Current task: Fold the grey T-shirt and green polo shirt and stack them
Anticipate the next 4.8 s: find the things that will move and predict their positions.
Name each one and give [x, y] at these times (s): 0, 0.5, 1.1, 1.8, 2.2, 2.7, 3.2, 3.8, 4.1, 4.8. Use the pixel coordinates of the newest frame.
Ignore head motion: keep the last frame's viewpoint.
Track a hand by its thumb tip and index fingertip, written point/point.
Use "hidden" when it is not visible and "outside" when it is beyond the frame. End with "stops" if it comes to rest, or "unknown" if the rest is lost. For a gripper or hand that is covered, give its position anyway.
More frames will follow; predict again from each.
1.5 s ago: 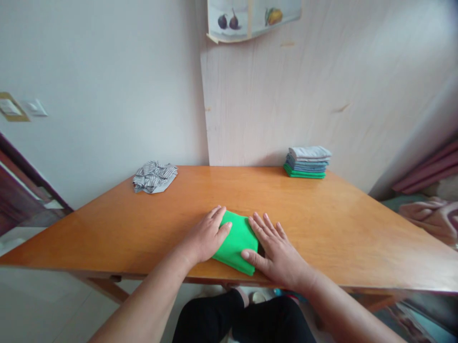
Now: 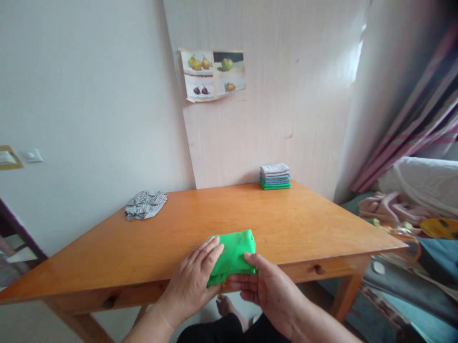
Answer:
green polo shirt: [230, 256] [221, 252] [234, 262] [222, 288] [221, 296] [226, 303] [224, 300] [234, 309] [238, 317] [245, 325]
left hand: [221, 279]/[225, 248] [208, 259]/[211, 243] [222, 272]/[228, 256] [201, 312]/[212, 273] [201, 320]/[212, 278] [204, 326]/[218, 280] [205, 324]/[217, 281] [216, 333]/[226, 285] [225, 339]/[234, 285] outside/[234, 296]
right hand: [247, 255]/[235, 267] [266, 245]/[256, 247] [246, 275]/[236, 271] [269, 296]/[257, 250] [270, 331]/[251, 294] [275, 320]/[264, 313] [276, 321]/[260, 288] [265, 292]/[254, 278] [255, 289]/[244, 287] [256, 299]/[251, 288]

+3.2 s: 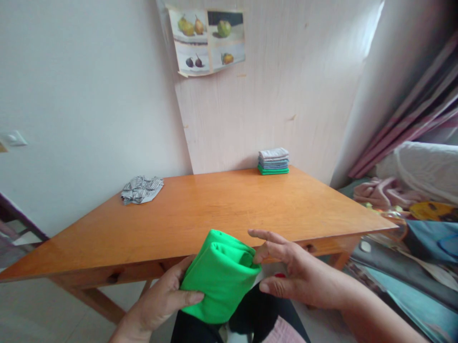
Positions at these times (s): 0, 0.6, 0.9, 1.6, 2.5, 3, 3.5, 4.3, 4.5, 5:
green polo shirt: [220, 276] [228, 283] [232, 290] [239, 297] [232, 220] stops
left hand: [201, 297]/[213, 259] [211, 304]/[221, 263] [219, 309]/[229, 263] [217, 315]/[229, 272] [218, 235]/[226, 221] [206, 189]/[209, 188] [230, 215]/[227, 206] [226, 218]/[225, 207] stops
right hand: [268, 294]/[254, 265] [259, 269]/[248, 257] [249, 266]/[239, 265] [250, 275]/[245, 265] [260, 232]/[250, 225] [266, 203]/[263, 204] [255, 194]/[253, 202] [230, 217]/[236, 205] stops

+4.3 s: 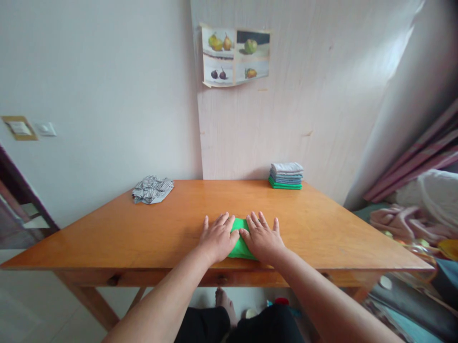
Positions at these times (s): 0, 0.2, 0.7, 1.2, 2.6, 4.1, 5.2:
green polo shirt: [241, 238] [241, 238] [241, 238] [241, 237] [242, 238] [240, 237] [237, 247]
left hand: [237, 231]/[235, 218] [236, 230]/[237, 219] [237, 230]/[236, 219] [232, 224]/[230, 215] [221, 247]/[228, 226] [221, 245]/[232, 239] [232, 267]/[238, 244]
right hand: [241, 230]/[247, 218] [241, 232]/[242, 218] [241, 232]/[245, 219] [249, 231]/[252, 218] [274, 238]/[270, 232] [272, 237]/[266, 228] [274, 253]/[271, 253]

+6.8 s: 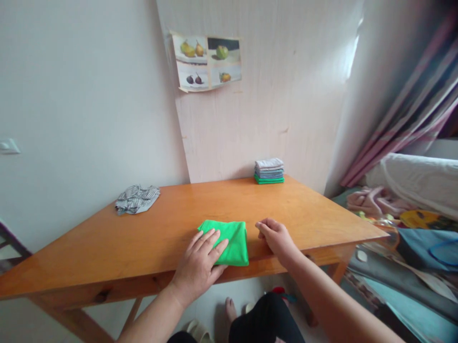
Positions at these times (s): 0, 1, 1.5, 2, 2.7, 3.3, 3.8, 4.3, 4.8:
green polo shirt: [224, 242] [237, 222] [242, 231] [244, 225] [265, 215] [284, 169] [273, 153] [267, 158] [267, 157]
left hand: [224, 264]/[228, 244] [223, 225]/[229, 219] [201, 224]/[228, 228] [229, 221]/[234, 220] [238, 199]/[238, 202] [246, 202]/[245, 202] [248, 203]/[247, 205] stops
right hand: [257, 223]/[259, 232] [244, 243]/[232, 237] [261, 234]/[254, 237] [282, 219]/[267, 224] [272, 217]/[271, 214] [287, 170]/[289, 169] [273, 152]/[274, 152] [267, 157]/[268, 156] [269, 153]/[268, 156]

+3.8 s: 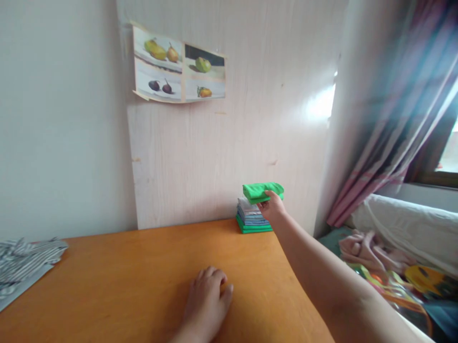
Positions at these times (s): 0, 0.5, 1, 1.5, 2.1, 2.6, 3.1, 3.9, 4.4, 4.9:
green polo shirt: [263, 192] [255, 196] [254, 195] [256, 196] stops
right hand: [264, 192]/[265, 192] [255, 195]/[257, 195] [258, 191]/[256, 194] [276, 187]/[275, 193] [265, 193]/[270, 198] [250, 184]/[250, 188] [250, 192]/[248, 190] [254, 197]/[252, 194] [253, 200]/[250, 195] unknown

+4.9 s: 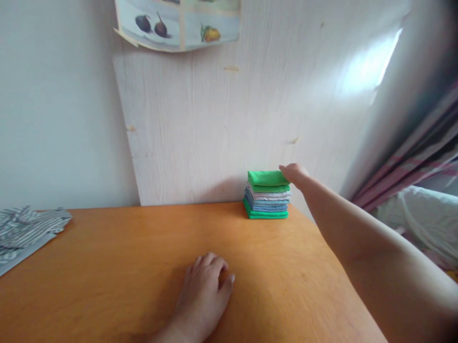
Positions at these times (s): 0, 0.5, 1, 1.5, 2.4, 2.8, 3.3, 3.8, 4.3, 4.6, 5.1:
left hand: [229, 277]/[228, 279] [228, 277]/[227, 278] [229, 277]/[227, 277] [227, 278]/[227, 276] [227, 278]/[227, 278] [228, 274]/[226, 275] [223, 266]/[225, 268] [212, 257]/[218, 255] [157, 255]/[155, 247] [48, 271]/[44, 263] [25, 280]/[3, 279]

